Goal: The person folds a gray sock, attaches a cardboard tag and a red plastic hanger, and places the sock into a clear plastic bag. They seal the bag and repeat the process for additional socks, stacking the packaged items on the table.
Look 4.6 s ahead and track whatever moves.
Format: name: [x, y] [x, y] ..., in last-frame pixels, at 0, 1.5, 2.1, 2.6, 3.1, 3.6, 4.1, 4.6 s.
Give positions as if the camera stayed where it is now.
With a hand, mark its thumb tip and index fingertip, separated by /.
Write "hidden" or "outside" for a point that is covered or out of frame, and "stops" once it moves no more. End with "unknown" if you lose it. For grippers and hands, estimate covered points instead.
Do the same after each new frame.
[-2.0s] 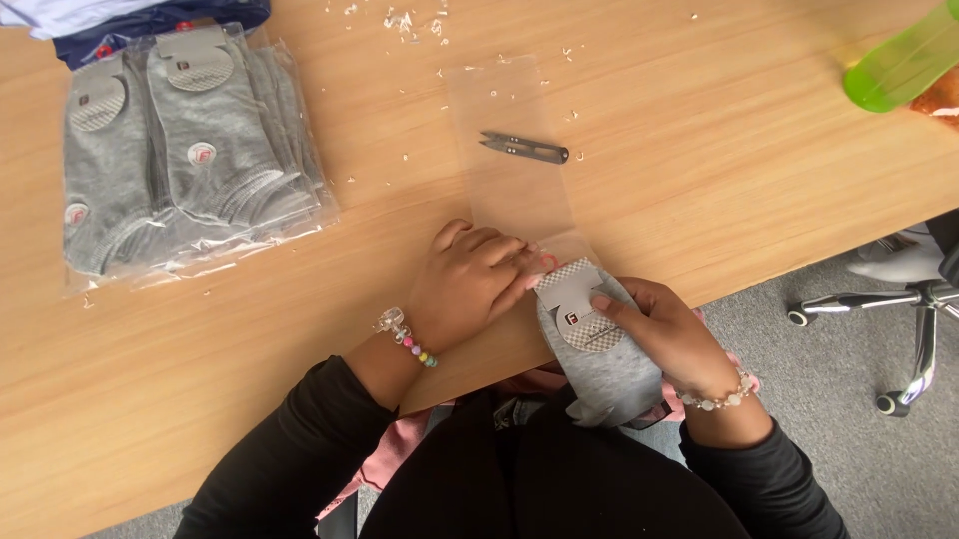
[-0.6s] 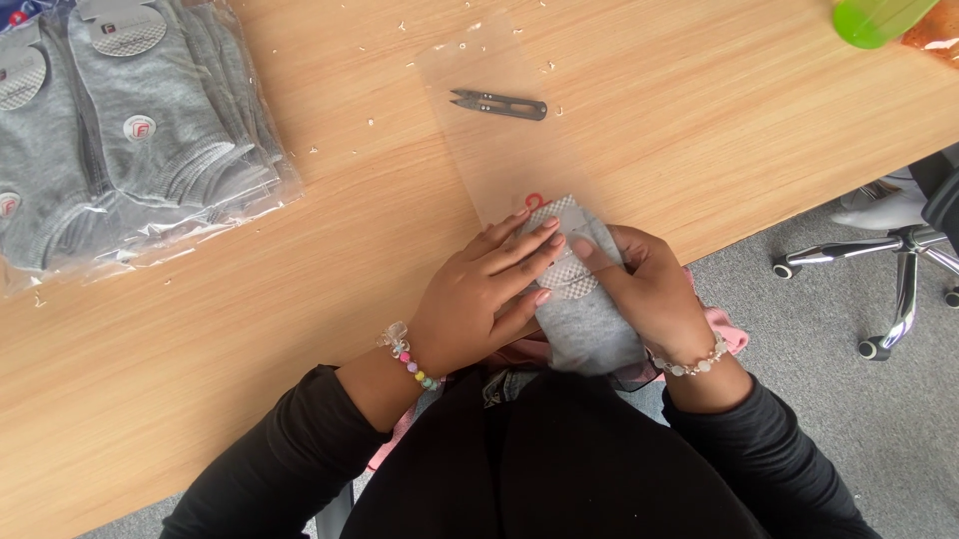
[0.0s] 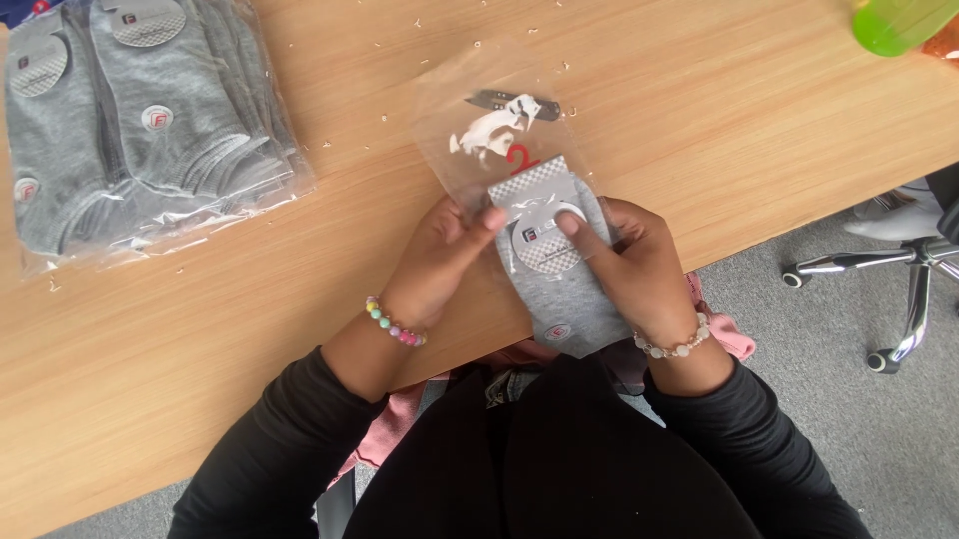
gray socks with cardboard tag and red hanger: [557, 258] [481, 205] [476, 185] [515, 108] [426, 207] [415, 209] [409, 196] [396, 164]
clear plastic bag: [524, 187] [452, 152] [440, 132] [467, 60] [367, 129] [354, 132] [364, 138] [368, 131]
left hand: [495, 206]/[497, 191] [469, 184]/[464, 166] [462, 179]/[447, 152] [409, 176]/[451, 152] [341, 173]/[413, 133] [338, 171]/[413, 143] [325, 172]/[428, 151] [338, 168]/[425, 133]
right hand: [556, 210]/[572, 244] [546, 223]/[537, 202] [517, 202]/[515, 166] [529, 135]/[524, 103] [474, 271]/[429, 221] [447, 260]/[411, 233] [426, 255]/[390, 216] [400, 213]/[366, 174]

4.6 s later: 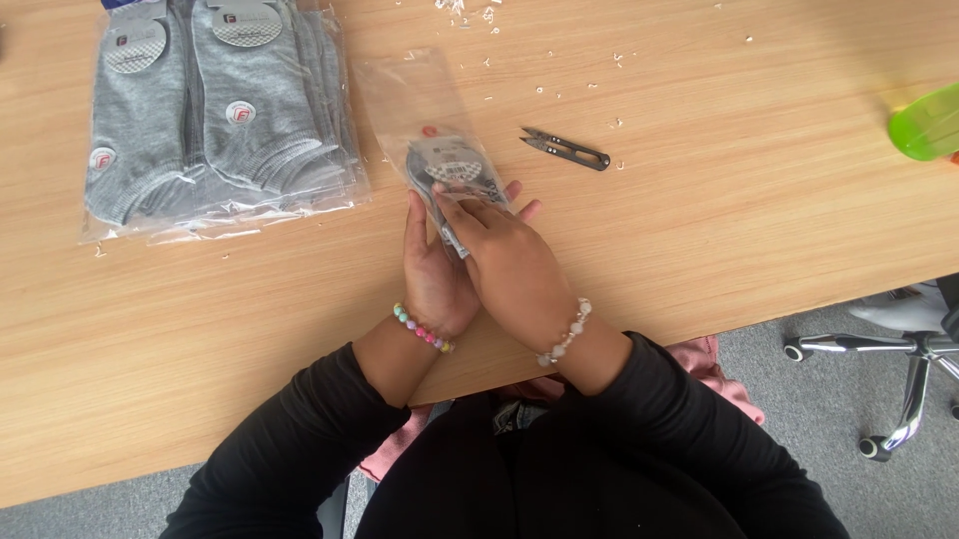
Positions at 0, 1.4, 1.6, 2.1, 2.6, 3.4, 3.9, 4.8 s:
gray socks with cardboard tag and red hanger: [460, 192] [452, 174] [455, 178] [454, 177] [457, 182] [455, 159] [463, 161] [515, 200]
clear plastic bag: [441, 157] [445, 159] [451, 164] [451, 164] [451, 167] [456, 165] [464, 166] [529, 215]
left hand: [407, 186]/[488, 166] [403, 184]/[497, 177] [404, 184]/[499, 177] [404, 188]/[507, 184] [399, 208]/[502, 183] [410, 192]/[519, 185] [410, 192]/[519, 188] [405, 160]/[419, 144]
right hand: [458, 238]/[433, 197] [442, 258]/[441, 206] [436, 267]/[447, 210] [430, 271]/[441, 214] [423, 292]/[463, 228] [426, 280]/[465, 222] [436, 278]/[470, 222] [559, 307]/[535, 241]

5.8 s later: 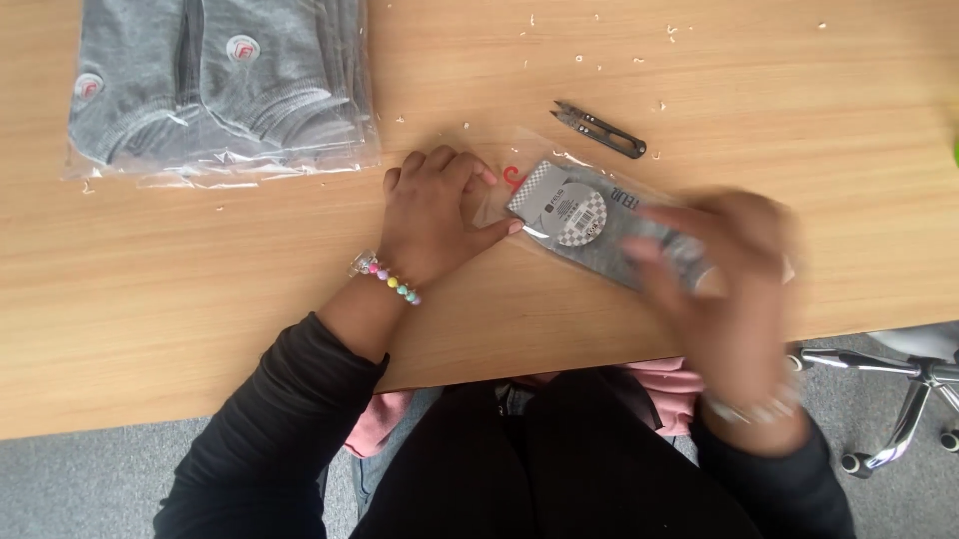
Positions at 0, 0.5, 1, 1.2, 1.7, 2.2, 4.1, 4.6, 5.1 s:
gray socks with cardboard tag and red hanger: [607, 229] [648, 227] [646, 222] [642, 215] [639, 212] [634, 220] hidden [686, 155] [591, 215]
clear plastic bag: [622, 237] [660, 231] [658, 225] [655, 220] [656, 218] [651, 225] hidden [771, 136] [634, 215]
left hand: [518, 227]/[489, 187] [505, 223]/[496, 180] [491, 206]/[490, 185] [491, 207]/[489, 187] [479, 199]/[493, 187] [491, 195]/[499, 182] [562, 246]/[568, 173] [511, 207]/[511, 217] [487, 216]/[454, 142]
right hand: [646, 239]/[660, 217] [527, 210]/[530, 174] [521, 216]/[519, 179] [519, 216]/[515, 185] [521, 211]/[510, 192] [514, 207]/[510, 186] unknown

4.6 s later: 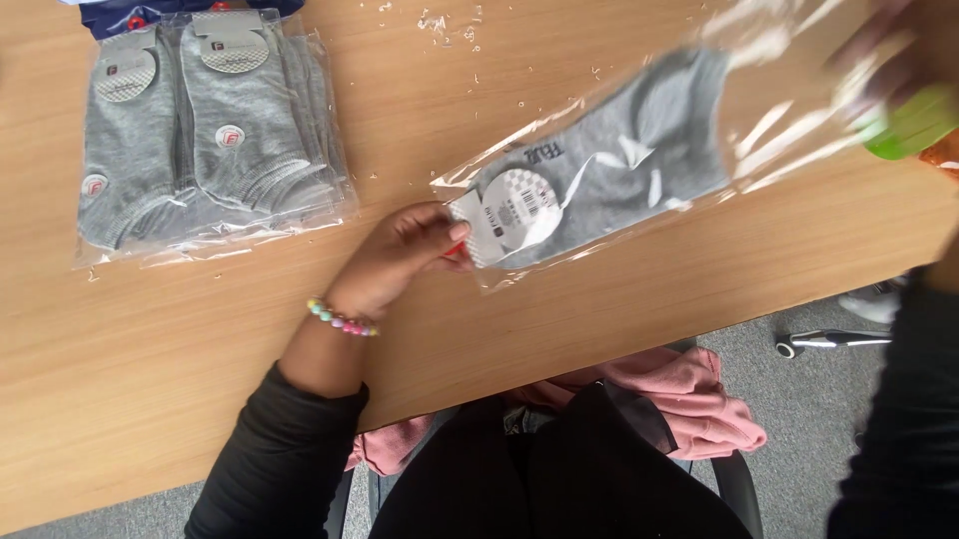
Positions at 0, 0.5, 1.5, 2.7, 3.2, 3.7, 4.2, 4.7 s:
gray socks with cardboard tag and red hanger: [599, 169] [541, 233] [525, 265] [525, 268] [526, 267] [525, 268] [521, 268] [531, 266]
clear plastic bag: [659, 144] [577, 227] [560, 275] [551, 277] [552, 276] [552, 277] [555, 275] [566, 272]
left hand: [464, 233]/[466, 242] [448, 246]/[411, 188] [483, 262]/[495, 226] [485, 270]/[495, 228] [485, 271]/[495, 227] [484, 272]/[495, 227] [484, 270]/[490, 217] [415, 240]/[429, 219]
right hand: [909, 142]/[878, 132] [690, 228]/[702, 229] [684, 368]/[623, 316] [610, 368]/[587, 290] [605, 375]/[586, 291] [607, 376]/[589, 289] [637, 361]/[632, 323] [665, 342]/[655, 309]

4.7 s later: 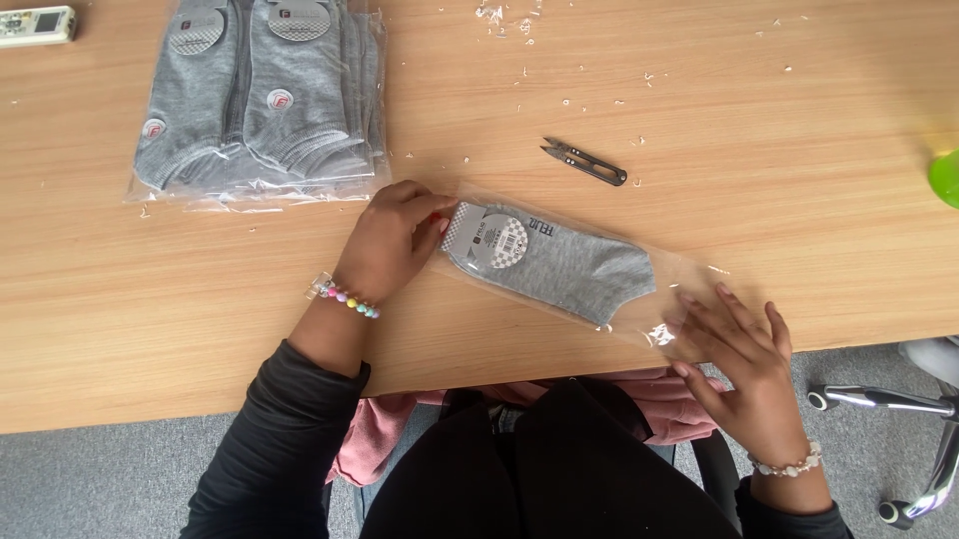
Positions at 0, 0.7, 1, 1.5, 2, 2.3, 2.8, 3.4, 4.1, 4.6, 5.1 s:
gray socks with cardboard tag and red hanger: [550, 264] [562, 274] [577, 281] [677, 270] [714, 259] [617, 219] [532, 174] [541, 126] [517, 162] [502, 167] [504, 168]
clear plastic bag: [584, 275] [599, 285] [614, 293] [729, 263] [758, 219] [681, 177] [566, 158] [579, 90] [524, 208] [510, 198] [509, 197]
left hand: [440, 221]/[456, 202] [476, 305]/[481, 213] [491, 303]/[502, 250] [501, 291]/[506, 240] [505, 312]/[514, 250] [497, 291]/[505, 254] [417, 173]/[433, 186] [442, 199]/[442, 180] [489, 234]/[453, 161] [482, 271]/[491, 239] [483, 284]/[477, 273]
right hand: [677, 364]/[672, 328] [712, 350]/[708, 339] [731, 363]/[732, 354] [898, 293]/[875, 248] [900, 60]/[880, 99] outside/[874, 3] [739, 55]/[711, 82] [677, 112]/[622, 88] [555, 222]/[543, 208] [556, 265]/[529, 223] [572, 282]/[572, 265]

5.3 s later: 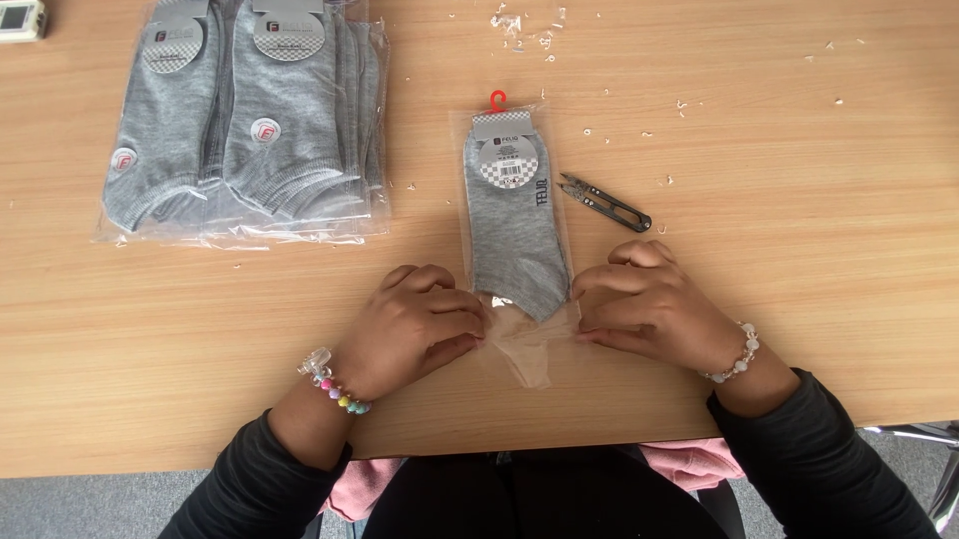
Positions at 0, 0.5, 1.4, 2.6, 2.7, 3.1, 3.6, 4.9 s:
clear plastic bag: [517, 240] [519, 216] stops
left hand: [478, 335]/[474, 332] [467, 324]/[464, 322] [470, 310]/[465, 312] [465, 305]/[458, 312] [465, 306]/[458, 312] [465, 304]/[457, 310] [527, 314]/[521, 279] [516, 313]/[512, 311]
right hand: [580, 334]/[586, 330] [583, 312]/[597, 311] [563, 298]/[559, 260] [539, 304]/[523, 297] [541, 300]/[524, 299] [538, 317]/[522, 304] [538, 303]/[531, 298] [536, 323]/[530, 315]

